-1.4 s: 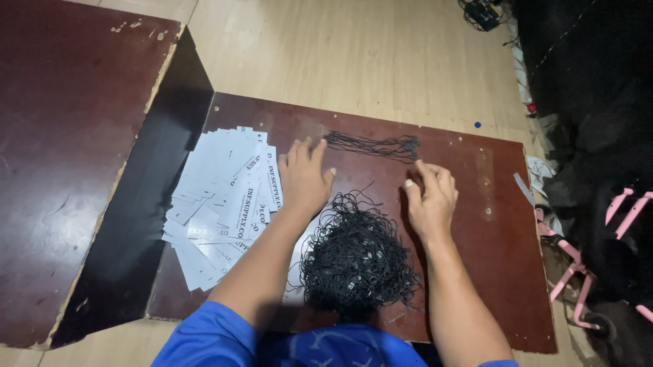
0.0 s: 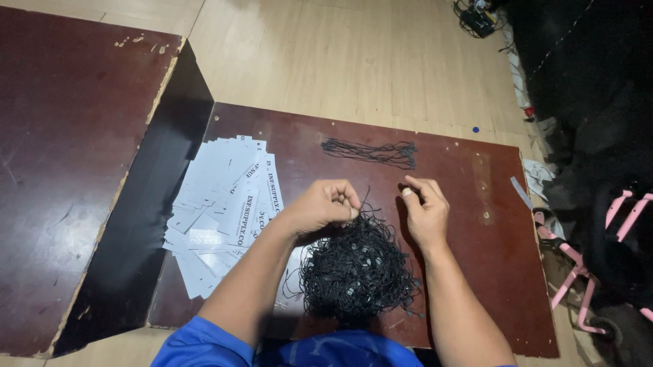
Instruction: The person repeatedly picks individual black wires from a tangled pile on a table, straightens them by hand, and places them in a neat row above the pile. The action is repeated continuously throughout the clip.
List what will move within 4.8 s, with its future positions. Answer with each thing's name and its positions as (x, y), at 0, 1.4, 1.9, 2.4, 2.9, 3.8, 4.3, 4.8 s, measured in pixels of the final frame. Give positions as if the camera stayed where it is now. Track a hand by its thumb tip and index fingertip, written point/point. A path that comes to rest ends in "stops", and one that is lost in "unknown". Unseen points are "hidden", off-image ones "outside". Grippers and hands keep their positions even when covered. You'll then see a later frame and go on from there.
thin black wire: hidden (413, 212) (419, 207) (390, 207) (374, 176) (375, 176) (372, 179) (369, 167)
left hand: (358, 215)/(358, 206) (376, 249)/(378, 248) (372, 248)/(393, 231) (389, 225)/(376, 165) (329, 169)/(329, 171) (326, 194)/(331, 175) (334, 191)/(326, 171) (343, 182)/(323, 162)
right hand: (408, 192)/(406, 178) (473, 187)/(478, 183) (469, 181)/(472, 178) (402, 202)/(406, 198) (422, 184)/(422, 181) (417, 199)/(414, 188) (414, 197)/(414, 188) (401, 195)/(413, 178)

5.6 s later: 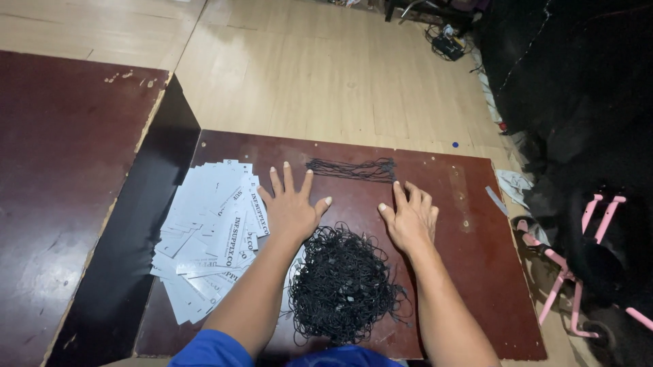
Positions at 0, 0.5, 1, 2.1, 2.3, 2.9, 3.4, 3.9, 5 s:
thin black wire: hidden hidden hidden (341, 227) (339, 227) (363, 223) (376, 211) (347, 200) (350, 197)
left hand: (330, 196)/(308, 174) (311, 195)/(308, 195) (330, 228)/(324, 227) (342, 227)/(346, 217) (332, 224)/(336, 225) (342, 240)/(344, 237) (350, 224)/(359, 229) (307, 194)/(304, 195) (316, 207)/(305, 190)
right hand: (381, 206)/(396, 186) (385, 204)/(400, 181) (393, 201)/(403, 183) (345, 228)/(342, 223) (356, 230)/(353, 222) (393, 204)/(395, 197) (406, 203)/(404, 195) (391, 208)/(386, 201) (392, 211)/(394, 199)

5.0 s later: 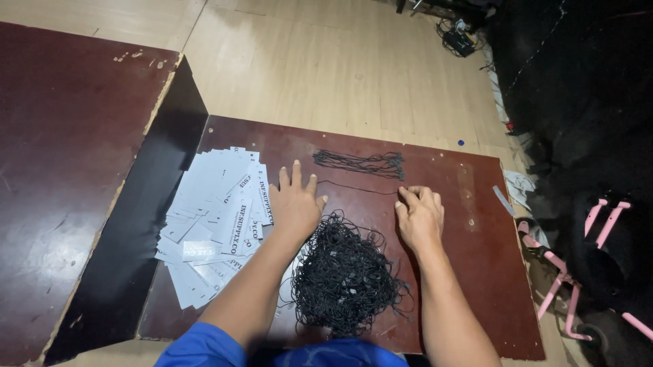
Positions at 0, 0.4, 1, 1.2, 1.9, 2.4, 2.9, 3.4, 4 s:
thin black wire: (358, 189) (361, 188) (362, 174) (362, 171) (359, 173) (359, 173) (359, 173) hidden hidden
thin black wire: hidden hidden hidden hidden hidden (360, 225) (362, 225) (367, 220) (374, 187)
left hand: (323, 197)/(312, 180) (324, 202)/(318, 179) (338, 190)/(316, 168) (339, 189)/(318, 166) (318, 181)/(316, 169) (349, 198)/(356, 189) (346, 195)/(353, 187) (359, 207)/(367, 191) (336, 195)/(340, 194)
right hand: (399, 206)/(401, 194) (399, 206)/(401, 192) (391, 200)/(404, 183) (389, 199)/(404, 182) (377, 238)/(369, 229) (371, 230)/(373, 225) (371, 230)/(377, 226) (378, 212)/(381, 214) (420, 191)/(419, 188)

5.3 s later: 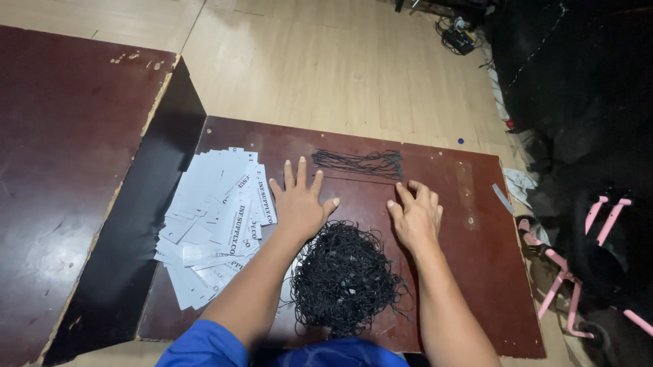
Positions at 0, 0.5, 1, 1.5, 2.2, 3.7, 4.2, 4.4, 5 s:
thin black wire: hidden hidden hidden (329, 220) (358, 219) (357, 196) (358, 194) (358, 193) (358, 183)
left hand: (338, 198)/(318, 176) (342, 195)/(319, 168) (327, 187)/(331, 183) (323, 221)/(327, 216) (360, 215)/(361, 216) (313, 202)/(310, 193) (325, 203)/(312, 177) (320, 203)/(313, 180) (331, 201)/(313, 180)
right hand: (392, 203)/(398, 187) (387, 202)/(401, 182) (369, 221)/(364, 214) (371, 213)/(363, 205) (356, 229)/(352, 220) (403, 206)/(397, 202) (400, 208)/(397, 198) (398, 208)/(398, 197) (395, 207)/(398, 193)

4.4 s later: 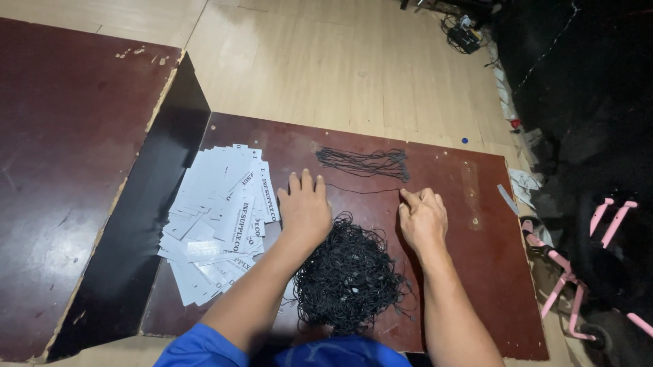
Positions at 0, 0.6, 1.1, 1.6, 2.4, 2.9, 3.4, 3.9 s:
thin black wire: (362, 192) (362, 181) (364, 174) (363, 174) hidden hidden hidden hidden
thin black wire: hidden hidden hidden (352, 226) (387, 202) (360, 191) (362, 189) (363, 184)
left hand: (325, 201)/(318, 179) (336, 199)/(318, 178) (338, 191)/(319, 166) (325, 189)/(317, 167) (362, 212)/(367, 212) (316, 187)/(315, 182) (328, 205)/(319, 185) (334, 196)/(320, 175)
right hand: (403, 207)/(402, 196) (399, 206)/(403, 192) (391, 202)/(406, 181) (355, 230)/(354, 226) (415, 195)/(414, 188) (404, 197)/(403, 191) (405, 204)/(402, 198) (405, 202)/(404, 191)

